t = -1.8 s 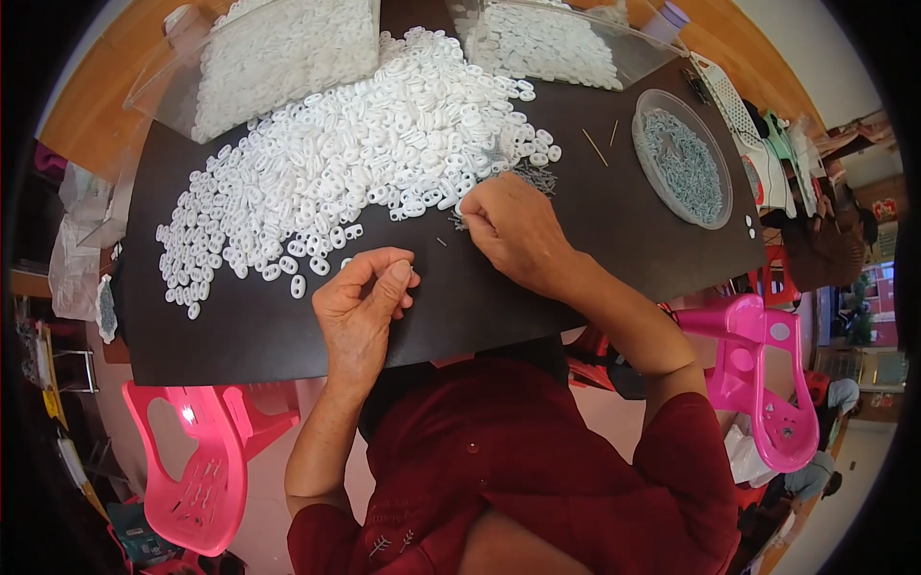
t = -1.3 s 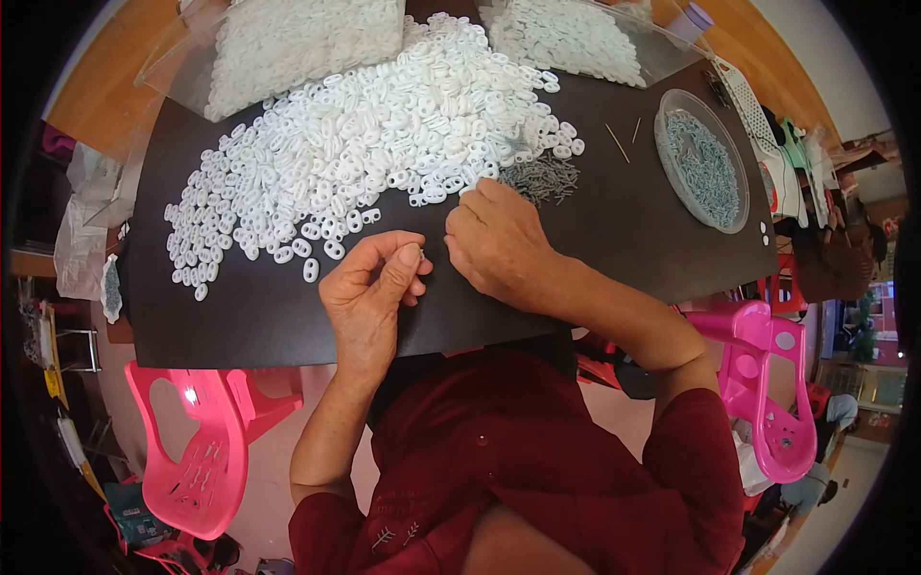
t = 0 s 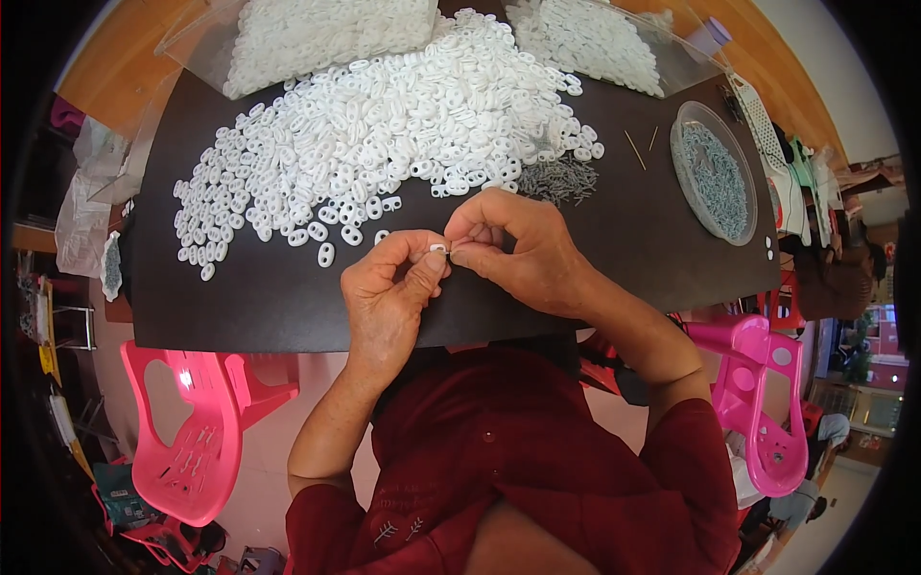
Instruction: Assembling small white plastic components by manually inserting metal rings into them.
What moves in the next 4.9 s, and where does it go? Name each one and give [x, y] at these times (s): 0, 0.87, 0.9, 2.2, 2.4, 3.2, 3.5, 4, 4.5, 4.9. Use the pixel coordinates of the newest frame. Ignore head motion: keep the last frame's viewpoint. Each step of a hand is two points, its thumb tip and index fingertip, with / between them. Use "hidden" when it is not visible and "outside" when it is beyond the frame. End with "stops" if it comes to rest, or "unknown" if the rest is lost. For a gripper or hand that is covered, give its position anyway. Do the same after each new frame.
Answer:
white oval plastic piece: [437, 250] [348, 259] [344, 258] [400, 261] [400, 263] [407, 255] [418, 258] [419, 261] [417, 267] [417, 272]
white oval two-hole plastic shell: [381, 237] [381, 237] [381, 237] [413, 238] [412, 239] [403, 243] [412, 247] [414, 251] [411, 260] [411, 267]
small metal spring: [448, 252] [358, 256] [356, 256] [407, 251] [408, 253] hidden hidden hidden hidden hidden
left hand: [442, 250]/[447, 244] [348, 263]/[347, 239] [345, 263]/[345, 239] [403, 263]/[399, 232] [403, 265]/[398, 233] [398, 250]/[395, 219] [405, 259]/[403, 227] [399, 260]/[396, 229] [396, 275]/[397, 246] [396, 277]/[402, 250]
right hand: [459, 253]/[456, 236] [417, 233]/[408, 221] [410, 237]/[402, 225] [430, 242]/[420, 226] [426, 244]/[419, 225] [420, 265]/[410, 236] [427, 267]/[417, 235] [427, 268]/[421, 230] [419, 277]/[424, 239] [418, 282]/[423, 246]

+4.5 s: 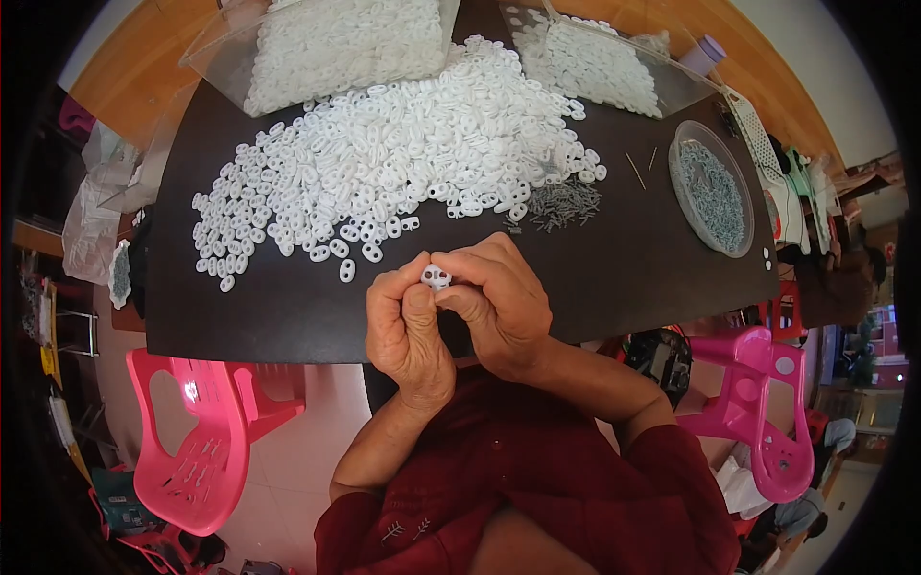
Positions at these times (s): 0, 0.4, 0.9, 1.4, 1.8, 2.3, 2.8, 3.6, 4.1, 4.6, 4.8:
white oval plastic piece: [437, 282] [438, 287] [428, 293] [433, 289] [423, 283] [429, 291] [481, 239] hidden hidden hidden hidden
white oval two-hole plastic shell: [435, 275] [435, 281] [424, 283] [431, 284] [420, 273] [427, 285] [482, 233] hidden hidden hidden hidden
white oval plastic piece: [410, 223] [410, 223] [410, 223] [410, 223] [410, 223] [410, 223] [410, 223] [410, 223] [410, 223] [410, 223] [429, 228]
left hand: [418, 289]/[418, 263] [418, 291]/[423, 267] [398, 281]/[409, 270] [410, 295]/[412, 274] [387, 281]/[404, 263] [404, 288]/[415, 271] [385, 294]/[390, 270] [387, 251]/[392, 231] [405, 246]/[408, 236] [405, 241]/[412, 232] [409, 237]/[414, 233]
right hand: [439, 291]/[445, 256] [438, 296]/[443, 262] [423, 303]/[434, 266] [425, 301]/[437, 263] [419, 296]/[427, 257] [431, 293]/[433, 266] [503, 239]/[500, 227] [541, 187]/[535, 180] [553, 226]/[550, 215] [519, 238]/[523, 234] [523, 229]/[529, 230]

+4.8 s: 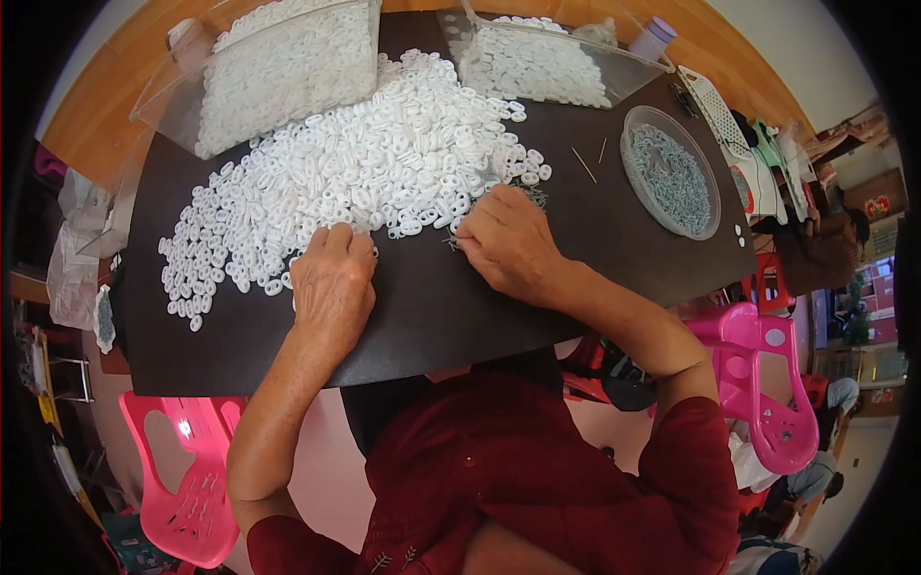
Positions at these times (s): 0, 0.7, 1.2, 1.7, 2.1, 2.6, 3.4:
small metal spring: hidden [448, 237] [434, 236] [432, 228] [427, 236] [428, 254] [431, 260]
left hand: [357, 262]/[360, 258] [389, 261]/[387, 250] [429, 240]/[431, 239] [431, 232]/[428, 242] [423, 235]/[415, 239] [425, 259]/[419, 247] [413, 265]/[417, 245]
right hand: [468, 241]/[472, 242] [459, 241]/[465, 238] [440, 246]/[445, 243] [445, 234]/[443, 232] [434, 245]/[434, 238] [439, 255]/[441, 245] [449, 261]/[444, 246]

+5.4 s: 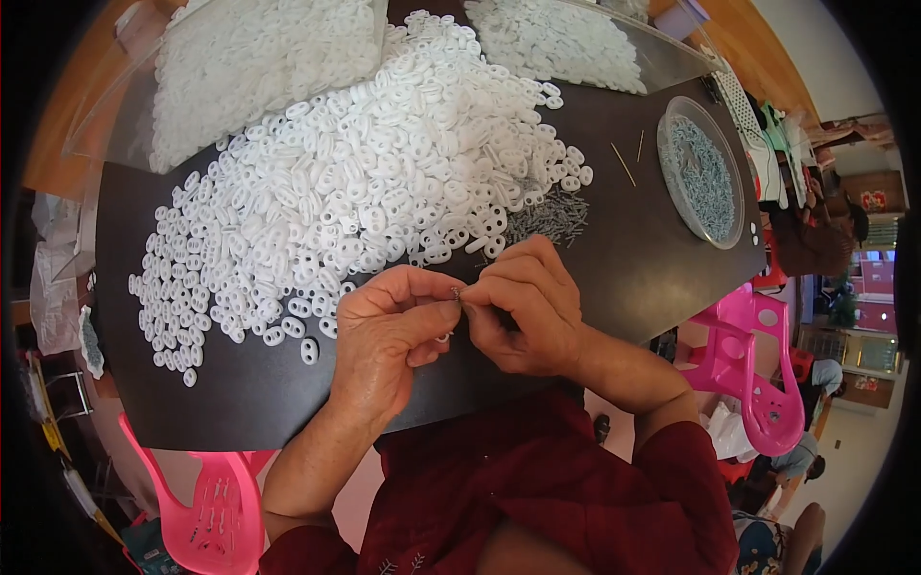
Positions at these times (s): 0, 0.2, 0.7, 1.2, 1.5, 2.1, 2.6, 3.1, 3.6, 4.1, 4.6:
white oval plastic piece: [443, 336] [445, 331] hidden hidden hidden [400, 264] [380, 259] [458, 260] [459, 269] stops
small metal spring: [458, 292] [454, 288] [448, 293] [452, 277] hidden hidden hidden hidden [479, 270] [473, 276] [471, 355]
left hand: [453, 305]/[457, 289] [451, 300]/[451, 287] [440, 296]/[443, 287] [440, 298]/[446, 285] [436, 291]/[436, 277] [414, 271]/[400, 251] [389, 273]/[370, 237] [469, 273]/[462, 259] [461, 271]/[462, 262] unknown
right hand: [478, 288]/[475, 288] [476, 287]/[475, 284] [464, 297]/[467, 287] [466, 287]/[472, 277] [485, 264]/[485, 255] [458, 303]/[462, 286] [456, 309]/[470, 302] [500, 264]/[507, 259] [494, 276]/[502, 261] [484, 279]/[489, 267] [487, 277]/[495, 265]

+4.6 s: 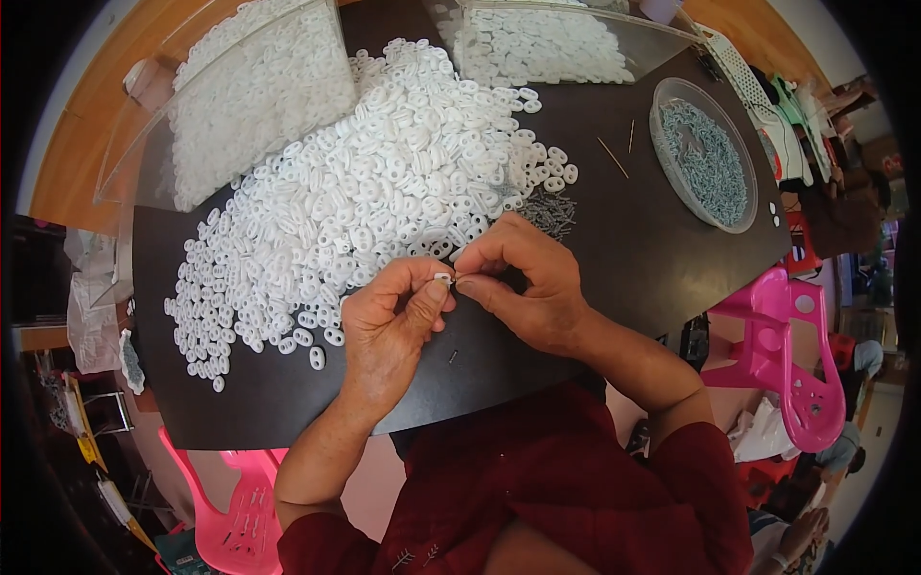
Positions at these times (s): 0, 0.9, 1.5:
white oval plastic piece: [442, 279] [372, 241] [435, 270]
small metal spring: [453, 355] [449, 309] [446, 274]
left hand: [442, 280]/[448, 269] [372, 245]/[380, 235] [435, 270]/[443, 268]

